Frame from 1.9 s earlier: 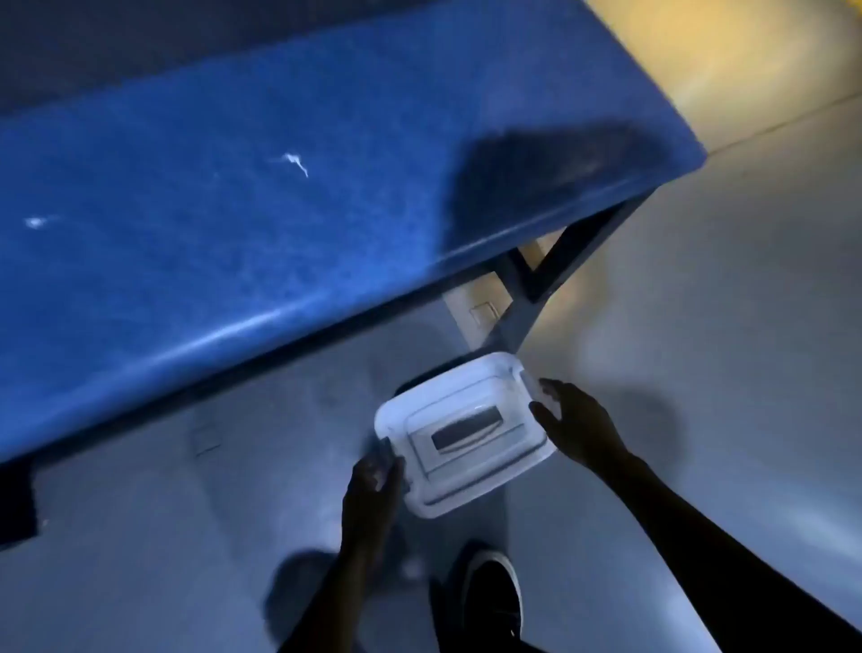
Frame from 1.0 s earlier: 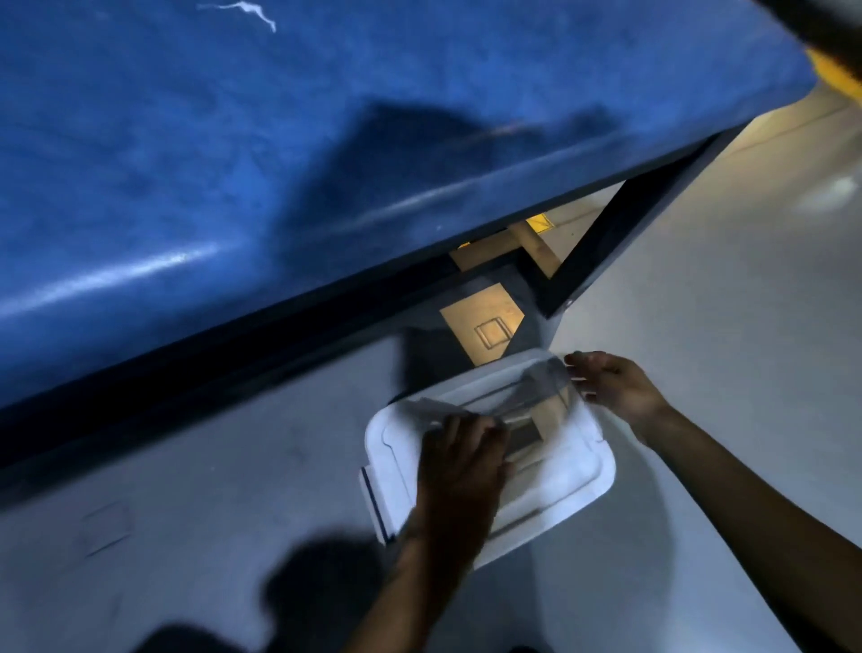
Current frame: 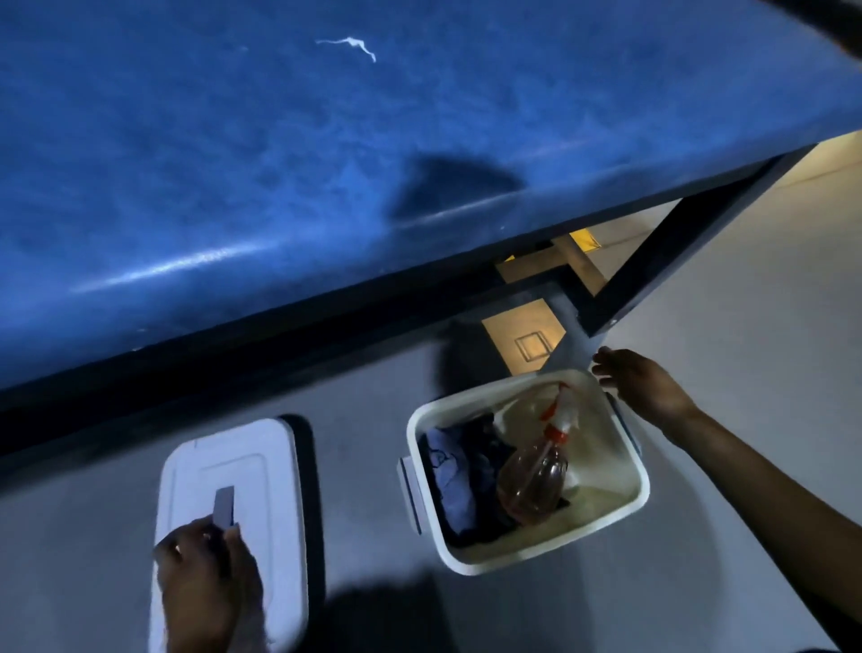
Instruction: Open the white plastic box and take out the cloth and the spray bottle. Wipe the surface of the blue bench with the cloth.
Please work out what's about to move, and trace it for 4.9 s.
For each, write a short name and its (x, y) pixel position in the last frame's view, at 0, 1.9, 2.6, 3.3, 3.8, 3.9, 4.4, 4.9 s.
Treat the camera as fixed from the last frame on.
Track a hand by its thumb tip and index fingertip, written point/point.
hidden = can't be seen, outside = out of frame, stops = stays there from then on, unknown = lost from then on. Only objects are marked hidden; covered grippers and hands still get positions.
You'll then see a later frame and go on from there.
white plastic box lid: (232, 539) (190, 556) stops
pink spray bottle: (536, 469) (296, 478) (320, 488) stops
blue cloth: (450, 478) (192, 534) (203, 545) (210, 538) (213, 536) (212, 537) (204, 547) outside
blue cloth: (485, 471) (485, 471) (485, 471) (467, 467) (407, 514) (393, 525) (312, 588) outside
left hand: (238, 539)/(211, 542) (191, 562)/(166, 542) (218, 579)/(182, 543) (227, 608)/(195, 542) (232, 607)/(202, 547) (226, 604)/(200, 548) (213, 619)/(199, 557) outside
right hand: (609, 361)/(594, 360) (286, 513)/(289, 467) (418, 473)/(425, 477) (480, 467)/(495, 432) unknown

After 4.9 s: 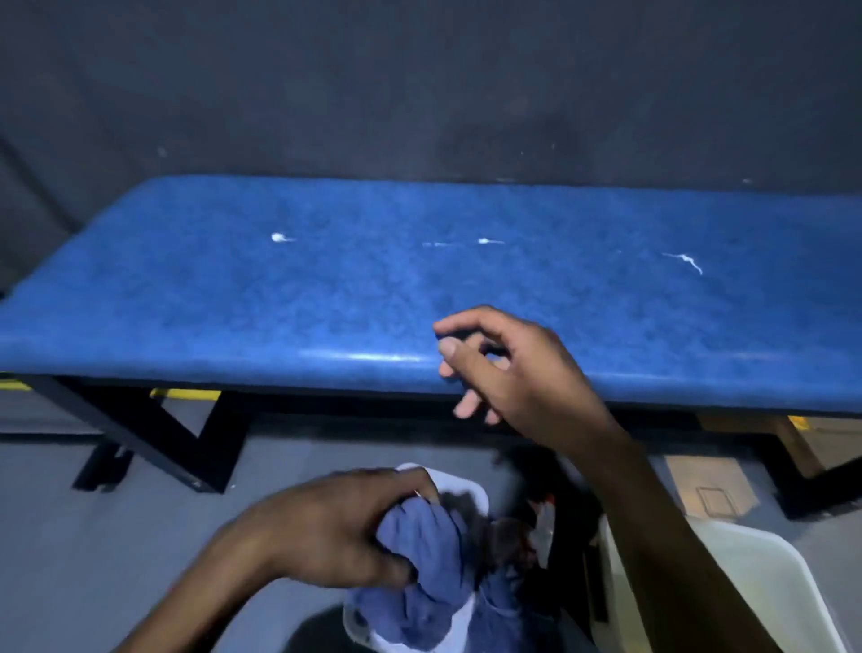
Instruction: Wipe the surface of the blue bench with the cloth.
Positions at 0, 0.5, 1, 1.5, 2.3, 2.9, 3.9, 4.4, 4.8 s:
blue cloth: (420, 568) (245, 242) (282, 252) (280, 240) (317, 227) (296, 261) (312, 260) (497, 236) (465, 272)
left hand: (403, 576)/(431, 515) (236, 252)/(217, 206) (275, 262)/(288, 243) (269, 246)/(282, 236) (309, 233)/(320, 213) (286, 273)/(301, 257) (310, 265)/(321, 243) (506, 233)/(503, 214) (456, 276)/(466, 252)
right hand: (446, 345)/(437, 338) (343, 296)/(343, 256) (357, 295)/(360, 258) (354, 299)/(362, 259) (354, 298)/(363, 257) (355, 300)/(365, 255) (358, 295)/(367, 261) (567, 294)/(554, 261) (566, 297)/(562, 259)

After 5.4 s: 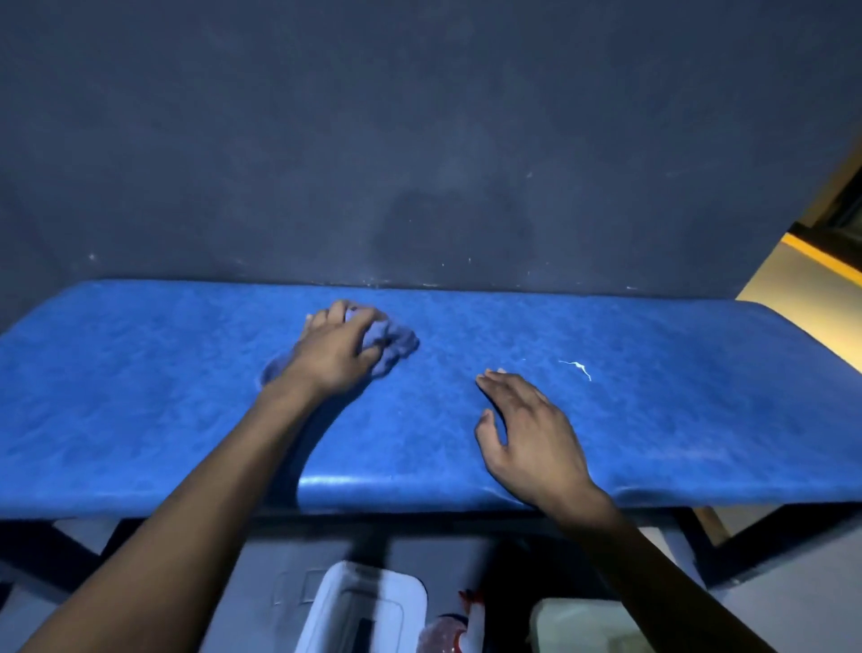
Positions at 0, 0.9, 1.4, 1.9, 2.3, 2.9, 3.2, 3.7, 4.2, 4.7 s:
blue cloth: (377, 346) (402, 393) (415, 379) (444, 355) (608, 365) (602, 362) (564, 349) (568, 350) (543, 344) (525, 342)
left hand: (375, 344)/(381, 323) (396, 407)/(409, 386) (406, 389)/(420, 369) (429, 354)/(452, 341) (605, 364)/(603, 356) (597, 374)/(591, 361) (559, 351)/(554, 340) (564, 350)/(561, 334) (549, 339)/(535, 299) (524, 337)/(512, 320)
right hand: (488, 416)/(482, 384) (492, 419)/(484, 385) (492, 421)/(484, 389) (519, 401)/(512, 376) (654, 415)/(656, 380) stops

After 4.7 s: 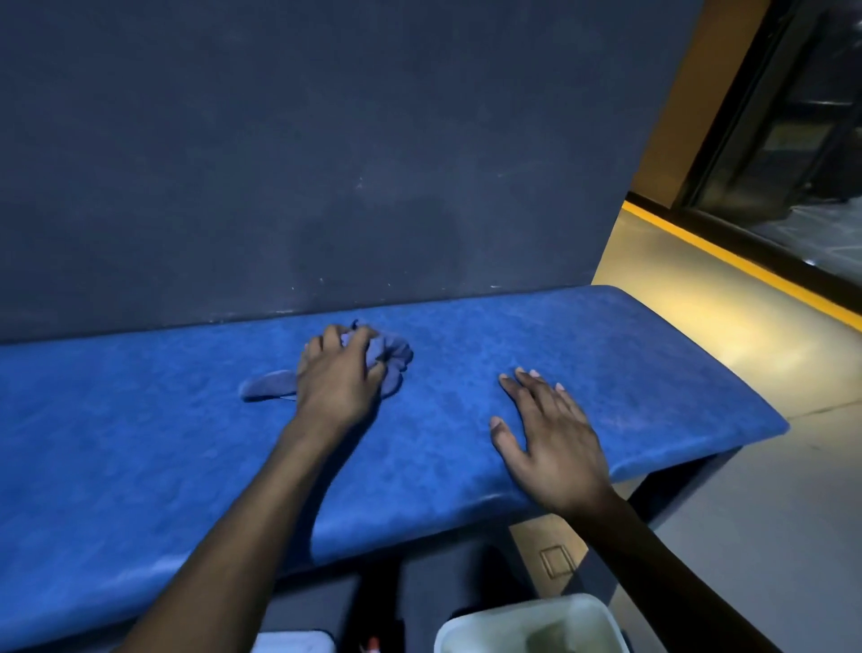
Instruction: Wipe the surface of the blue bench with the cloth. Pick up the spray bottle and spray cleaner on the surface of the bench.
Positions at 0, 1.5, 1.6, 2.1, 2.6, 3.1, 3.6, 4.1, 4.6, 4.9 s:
pink spray bottle: (372, 646) (372, 646) (372, 646) (372, 646) (372, 646) outside outside (105, 636) (198, 612) (141, 627)
blue cloth: (374, 361) (402, 412) (370, 379) (312, 504) outside outside stops
left hand: (374, 355)/(365, 338) (401, 420)/(409, 402) (376, 379)/(376, 362) (342, 480)/(353, 440) outside/(280, 630) outside/(365, 621) outside (94, 514)/(167, 503) (209, 486)/(232, 474) (165, 489)/(187, 488)
right hand: (498, 419)/(507, 378) (504, 421)/(509, 381) (505, 420)/(509, 380) (500, 419)/(506, 387) (322, 473)/(329, 415) (328, 472)/(331, 416) (329, 473)/(335, 416) (316, 478)/(329, 417) (322, 474)/(332, 414) (322, 473)/(330, 413)

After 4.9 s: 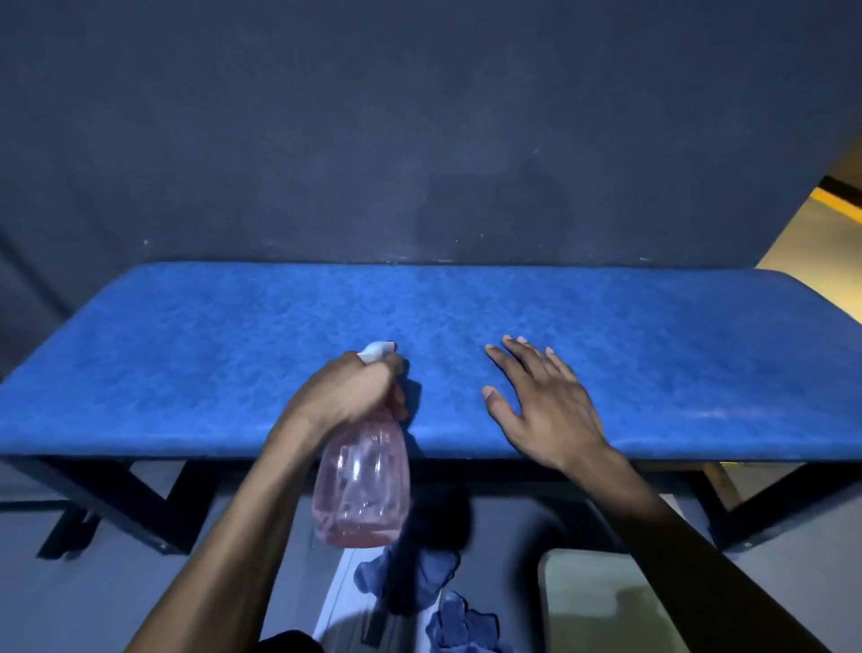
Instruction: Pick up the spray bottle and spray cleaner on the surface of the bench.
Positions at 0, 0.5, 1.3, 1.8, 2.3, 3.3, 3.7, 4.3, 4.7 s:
pink spray bottle: (364, 464) (413, 465) (594, 456) (581, 457) (571, 459) (240, 490) (154, 500) (146, 505) (148, 496)
left hand: (401, 371)/(408, 375) (459, 365)/(467, 380) (675, 370)/(661, 396) (659, 364)/(661, 381) (654, 373)/(656, 381) (242, 376)/(266, 383) (152, 393)/(181, 413) (144, 384)/(163, 374) (135, 373)/(156, 373)
right hand: (492, 389)/(495, 346) (495, 389)/(502, 343) (682, 392)/(702, 358) (680, 391)/(699, 359) (679, 393)/(700, 359) (298, 401)/(316, 343) (232, 407)/(253, 351) stops

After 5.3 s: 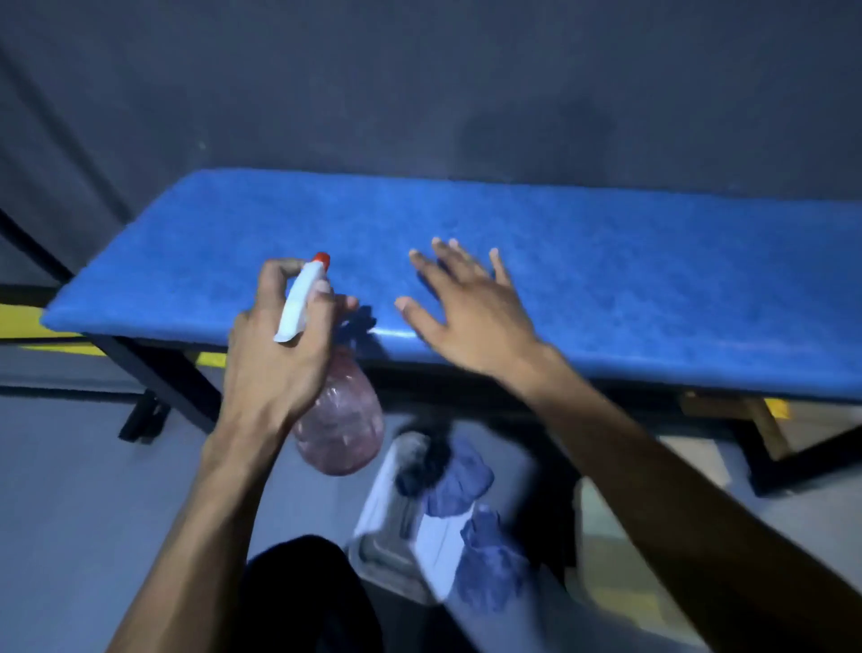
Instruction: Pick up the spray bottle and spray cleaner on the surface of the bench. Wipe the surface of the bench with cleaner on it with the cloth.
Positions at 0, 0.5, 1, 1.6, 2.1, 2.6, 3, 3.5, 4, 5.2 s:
pink spray bottle: (333, 390) (493, 476) (537, 470) (527, 474) (527, 474) (527, 474) (527, 474) (527, 474) (527, 474) hidden
blue cloth: (490, 561) (490, 561) (490, 561) (517, 542) (469, 359) (475, 264) (450, 249) (460, 244) (465, 238) (257, 241)
left hand: (319, 274)/(324, 276) (514, 436)/(516, 414) (556, 453)/(557, 434) (508, 579)/(523, 533) (462, 371)/(445, 321) (522, 243)/(521, 212) (473, 225)/(467, 211) (472, 231)/(473, 206) (478, 232)/(476, 210) (260, 209)/(235, 195)
right hand: (406, 299)/(420, 249) (528, 317)/(538, 272) (529, 311)/(543, 273) (527, 312)/(542, 273) (527, 318)/(538, 272) (507, 281)/(539, 239) (516, 295)/(545, 242) (517, 296)/(547, 243) (515, 300)/(548, 246) (371, 301)/(386, 248)

